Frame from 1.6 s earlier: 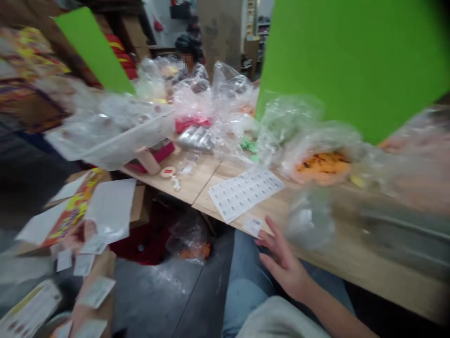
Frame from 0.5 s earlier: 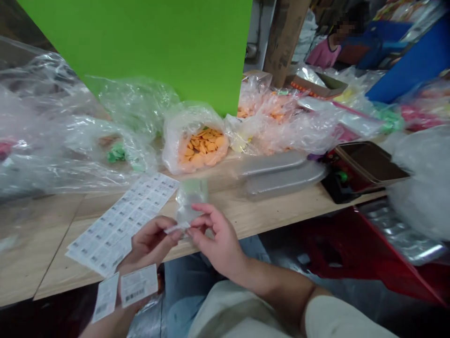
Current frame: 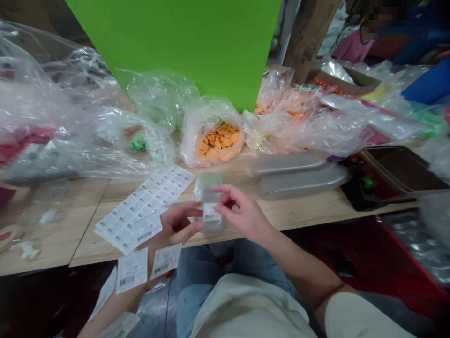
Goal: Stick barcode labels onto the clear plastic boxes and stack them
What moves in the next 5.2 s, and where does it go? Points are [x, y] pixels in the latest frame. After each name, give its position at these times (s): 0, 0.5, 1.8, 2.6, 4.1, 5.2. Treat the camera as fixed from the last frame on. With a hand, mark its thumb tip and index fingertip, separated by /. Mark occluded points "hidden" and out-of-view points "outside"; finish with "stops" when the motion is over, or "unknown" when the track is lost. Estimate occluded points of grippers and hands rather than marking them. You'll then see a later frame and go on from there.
stack of clear plastic boxes: [209, 197] [197, 204] hidden [184, 205] [194, 205] [195, 198]
clear plastic box: hidden hidden hidden [198, 200] hidden [234, 193]
white barcode label: [212, 212] [219, 196] [198, 214] [202, 203] hidden [237, 204]
white barcode label: [147, 228] [162, 235] hidden hidden [149, 238] [158, 237]
white barcode label: [166, 260] [173, 257] hidden [125, 249] [166, 257] [178, 250]
white barcode label: [132, 269] [153, 261] hidden hidden [144, 267] [160, 265]
left hand: [199, 221]/[194, 204] [197, 237]/[184, 206] unknown
right hand: [221, 205]/[217, 188] [220, 194]/[220, 187] [194, 207]/[192, 191] [189, 225]/[192, 187] [196, 205]/[198, 182] [194, 221]/[193, 199]

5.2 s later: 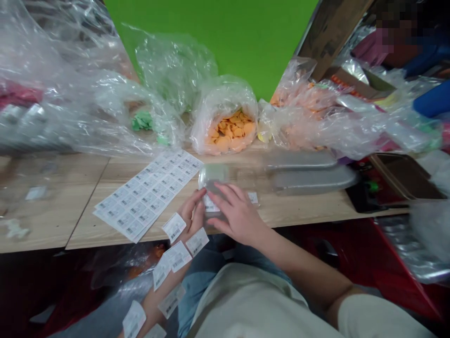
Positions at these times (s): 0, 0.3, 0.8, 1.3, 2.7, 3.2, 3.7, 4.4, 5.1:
stack of clear plastic boxes: [214, 188] [214, 194] [214, 194] [217, 194] [212, 195] [213, 196] [210, 197] [217, 196] [212, 197]
clear plastic box: hidden [213, 190] [300, 184] [250, 184] [250, 184] [250, 184] [250, 184] hidden hidden
clear plastic box: hidden hidden hidden hidden hidden hidden [214, 193] [248, 188] [247, 184]
white barcode label: [211, 203] [213, 202] [315, 170] hidden [256, 197] [256, 197] [256, 197] hidden hidden
white barcode label: hidden hidden hidden hidden [213, 202] [213, 204] [216, 201] [254, 199] [254, 198]
white barcode label: [174, 226] hidden hidden hidden [175, 229] [175, 226] [170, 225] [161, 222] [212, 205]
white barcode label: [197, 241] [153, 253] [150, 249] [177, 227] [192, 250] [193, 247] [186, 254] [174, 266] [187, 250]
white barcode label: [179, 256] [123, 265] [120, 250] [151, 236] [170, 257] [174, 255] [181, 247] [191, 234] [169, 253]
left hand: [200, 203]/[199, 193] [183, 204]/[186, 192] [197, 218]/[193, 219] [211, 197]/[207, 194] [215, 221]/[206, 192] [207, 209]/[207, 192] unknown
right hand: [216, 212]/[215, 189] [212, 226]/[213, 185] [302, 183]/[283, 163] [234, 224]/[234, 183] [214, 196]/[213, 173] [213, 198]/[213, 176] [213, 224]/[215, 186] [236, 205]/[230, 188] [216, 199]/[215, 175]

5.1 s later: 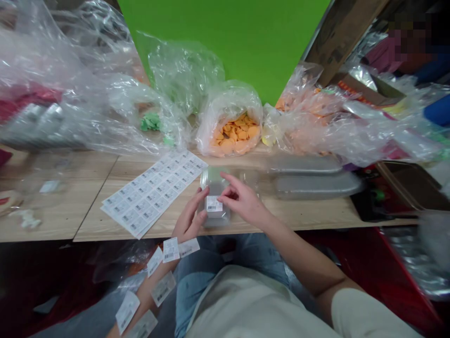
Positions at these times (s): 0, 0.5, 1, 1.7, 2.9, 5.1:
stack of clear plastic boxes: [215, 196] [216, 196] [214, 196] [218, 196] [216, 194] [213, 186]
clear plastic box: hidden hidden [215, 189] [255, 191] [250, 185] hidden
white barcode label: [214, 204] [216, 204] [216, 202] [257, 202] [256, 197] hidden
white barcode label: [188, 247] [198, 240] [155, 246] [192, 225] [214, 202] [246, 207]
white barcode label: [171, 249] [178, 247] [129, 262] [164, 238] [178, 246] [166, 247]
left hand: [208, 213]/[209, 191] [212, 207]/[210, 192] [177, 199]/[181, 190] [207, 189]/[210, 182] [210, 205]/[208, 188] [191, 194]/[196, 189]
right hand: [219, 199]/[218, 175] [223, 199]/[222, 177] [217, 218]/[208, 200] [248, 205]/[242, 192] [216, 198]/[211, 178] [180, 243]/[175, 242]

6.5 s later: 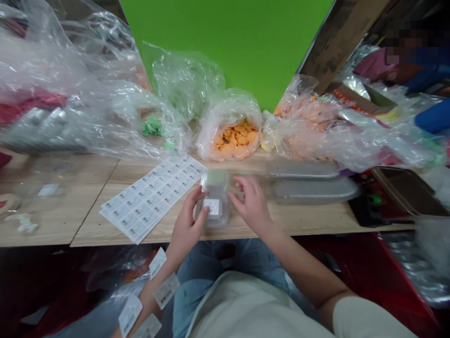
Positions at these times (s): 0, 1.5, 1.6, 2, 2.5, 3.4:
stack of clear plastic boxes: [215, 198] [218, 184] [217, 186] [214, 198] stops
white barcode label: [212, 207] hidden hidden [257, 205] stops
white barcode label: hidden [184, 222] [181, 215] [215, 204] [214, 204] [218, 204]
left hand: [210, 208]/[205, 188] [216, 211]/[216, 204] unknown
right hand: [227, 198]/[226, 180] [184, 213]/[182, 219] [192, 202]/[188, 206] [218, 199]/[219, 176] [217, 200]/[219, 180] [214, 227]/[213, 192]

